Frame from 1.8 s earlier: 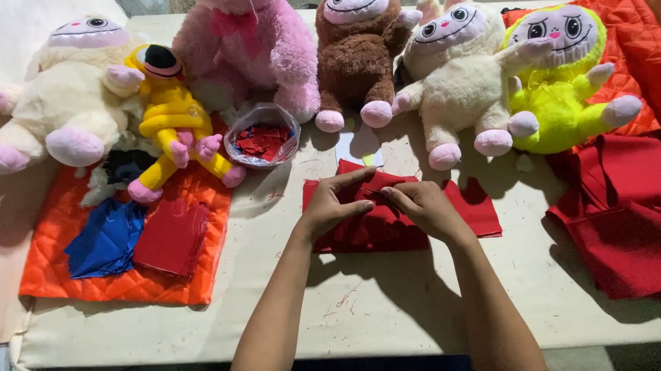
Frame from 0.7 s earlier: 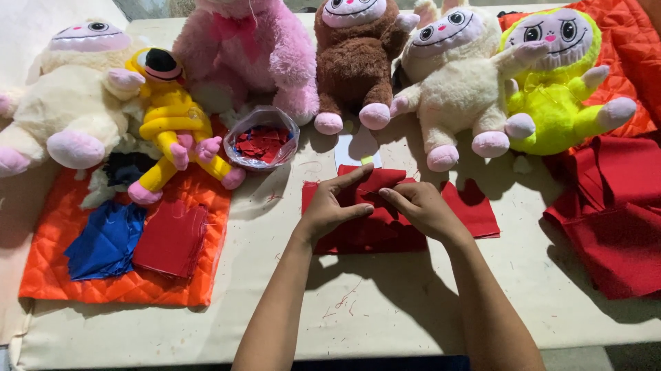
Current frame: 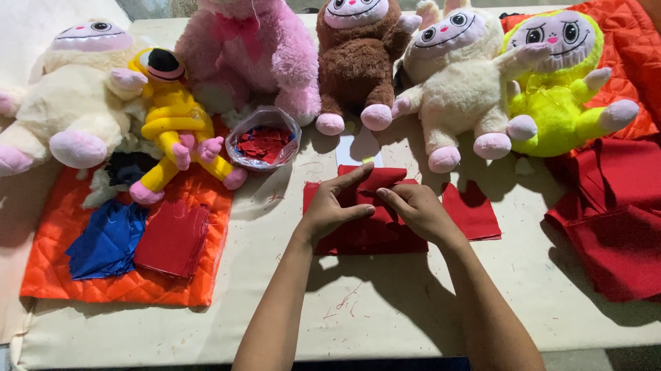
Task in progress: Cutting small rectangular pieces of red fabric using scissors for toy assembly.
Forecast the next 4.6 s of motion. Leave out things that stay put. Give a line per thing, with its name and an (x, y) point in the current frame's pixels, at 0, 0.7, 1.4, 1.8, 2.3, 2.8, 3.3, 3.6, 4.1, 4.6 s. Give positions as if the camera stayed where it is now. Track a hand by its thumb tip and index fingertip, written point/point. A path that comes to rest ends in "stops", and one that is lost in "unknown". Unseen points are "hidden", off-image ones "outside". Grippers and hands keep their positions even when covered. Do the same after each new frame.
small black thread scissors: (376, 195) (374, 195) (382, 194) (405, 174) (411, 162) (384, 193) (379, 193) (377, 193) stops
red fabric piece: (369, 193) (369, 193) (371, 194) (377, 214) (374, 189) (368, 202) stops
left hand: (375, 213)/(370, 164) (378, 215)/(374, 166) (377, 214)/(373, 166) (376, 207)/(379, 170) (359, 190)/(367, 174) (367, 199)/(369, 174) (370, 207)/(369, 172) (370, 208)/(369, 170) (372, 208)/(371, 170) (374, 212)/(373, 172)
right hand: (381, 188)/(392, 214) (381, 191)/(391, 216) (389, 190)/(400, 216) (407, 174)/(403, 188) (412, 164)/(406, 170) (387, 186)/(396, 210) (383, 189)/(385, 211) (384, 190)/(382, 208) (382, 191)/(382, 206) (379, 191)/(378, 206)

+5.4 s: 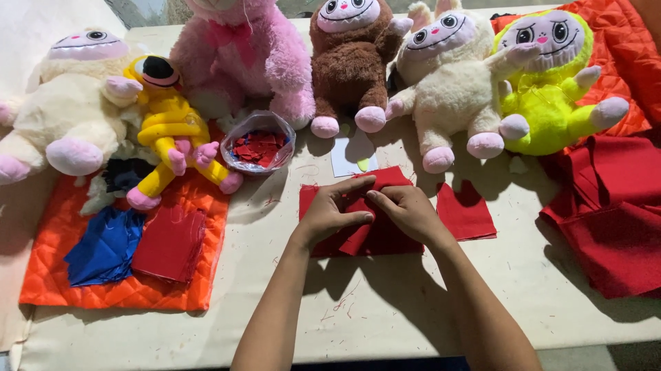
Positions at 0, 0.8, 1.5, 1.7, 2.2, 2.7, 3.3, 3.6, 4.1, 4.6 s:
small black thread scissors: (368, 196) (405, 178) (408, 159) (390, 168) (391, 170) (394, 173) (489, 174) (483, 179) stops
red fabric piece: (367, 208) (368, 204) (368, 211) (366, 204) (361, 213) (361, 219) (358, 226) stops
small notched red fabric cutout: hidden hidden hidden hidden hidden (372, 199) (463, 216) stops
left hand: (373, 220)/(373, 177) (351, 183)/(352, 184) (369, 188)/(366, 184) (363, 184)/(366, 178) (359, 184)/(356, 198) (359, 188)/(355, 206) (360, 186)/(364, 196) stops
right hand: (373, 193)/(379, 213) (393, 195)/(400, 195) (405, 164)/(392, 162) (374, 182)/(373, 181) (374, 183)/(382, 195) (386, 173)/(383, 185) (470, 182)/(471, 189) (476, 186)/(477, 194) stops

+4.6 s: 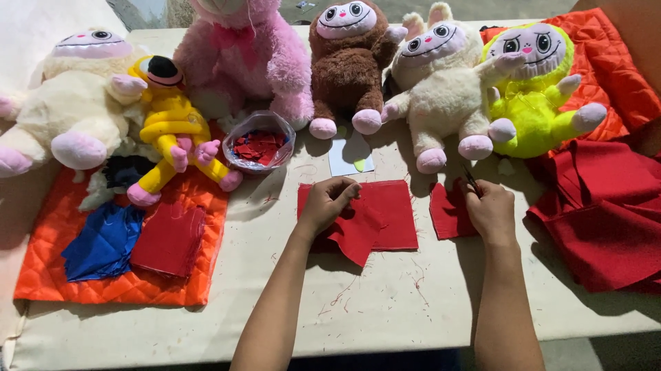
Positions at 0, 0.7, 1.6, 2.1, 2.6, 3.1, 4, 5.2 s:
small black thread scissors: (472, 182) (477, 191) (396, 196) (381, 173) (385, 182) (382, 196) (479, 190) (390, 168)
red fabric piece: (357, 223) (357, 223) (368, 218) (354, 200) (353, 201) (326, 188) (326, 188) (351, 188)
left hand: (359, 186)/(363, 191) (350, 179)/(351, 186) (385, 228)/(388, 183) (350, 185)/(347, 184) (355, 179)/(351, 180) (319, 162)/(313, 175) (319, 164)/(317, 176) (355, 190)/(353, 177)
right hand: (470, 189)/(467, 197) (478, 205)/(479, 195) (402, 207)/(395, 207) (370, 179)/(374, 192) (362, 201)/(377, 198) (379, 205)/(381, 199) (466, 201)/(470, 207) (376, 179)/(379, 183)

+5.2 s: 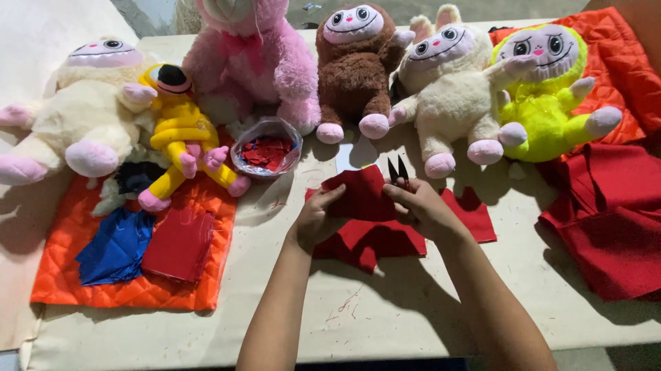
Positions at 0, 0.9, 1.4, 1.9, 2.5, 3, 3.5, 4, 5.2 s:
small black thread scissors: (399, 175) (391, 194) (381, 195) stops
left hand: (362, 196)/(361, 183) (349, 182)/(342, 188) (348, 177)/(349, 187) (350, 180)/(353, 189) (345, 179)/(347, 190) (352, 180)/(351, 193) (355, 181)/(354, 193) (349, 178)/(348, 192) (361, 184)/(357, 195)
right hand: (384, 185)/(388, 190) (394, 189)/(396, 219) (382, 194)/(381, 217) (383, 195)/(383, 216) (386, 193)/(384, 213) (383, 192)/(382, 216) (382, 195)/(382, 216) (387, 191)/(385, 212) (381, 193)/(379, 214)

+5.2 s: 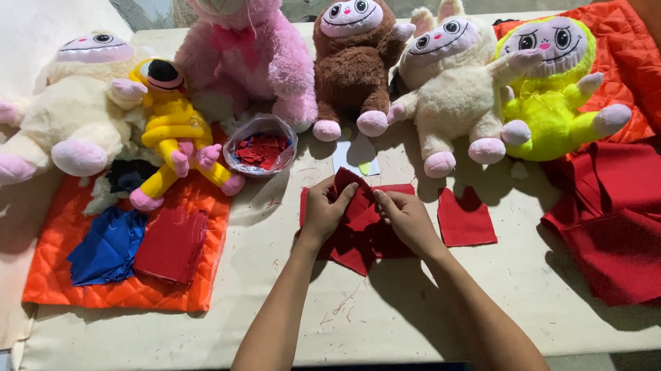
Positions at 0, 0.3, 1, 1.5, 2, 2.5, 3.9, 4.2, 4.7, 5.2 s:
left hand: (357, 182)/(353, 193) (346, 176)/(344, 191) (365, 187)/(360, 199) (359, 186)/(355, 194) (361, 185)/(353, 197) (367, 187)/(360, 197) (353, 173)/(357, 184) (349, 172)/(351, 184) (346, 172)/(350, 180) (360, 180)/(361, 185)
right hand: (378, 191)/(376, 212) (382, 189)/(380, 211) (374, 192)/(374, 215) (376, 190)/(373, 213) (380, 190)/(379, 211) (377, 191)/(378, 214) (379, 190)/(376, 214) (375, 192)/(373, 219) (393, 182)/(390, 219) (378, 192)/(375, 218)

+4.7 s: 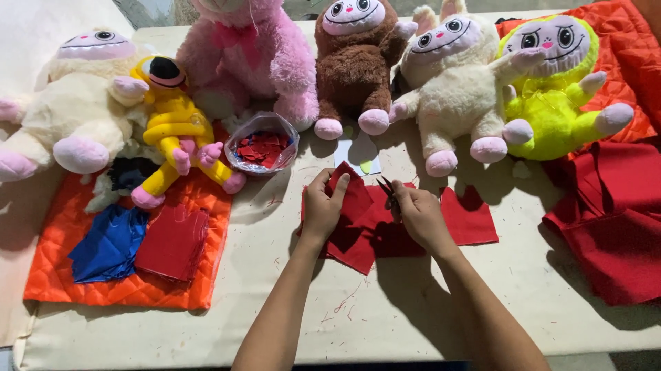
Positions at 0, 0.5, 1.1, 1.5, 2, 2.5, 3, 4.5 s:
red fabric piece: (352, 195) (362, 201) (360, 200) (361, 200) (361, 200) (362, 202) (365, 204) (368, 215)
left hand: (347, 172)/(351, 180) (361, 179)/(363, 184) (362, 180)/(364, 185) (364, 180)/(365, 183) (361, 180)/(363, 183) (368, 182)/(369, 184) (370, 185)/(372, 184) (378, 197)/(382, 187)
right hand: (394, 181)/(391, 218) (379, 192)/(376, 217) (378, 191)/(368, 205) (376, 189)/(364, 203) (378, 191)/(369, 200) (379, 192)/(370, 206) (380, 191)/(373, 211) (383, 187)/(375, 208)

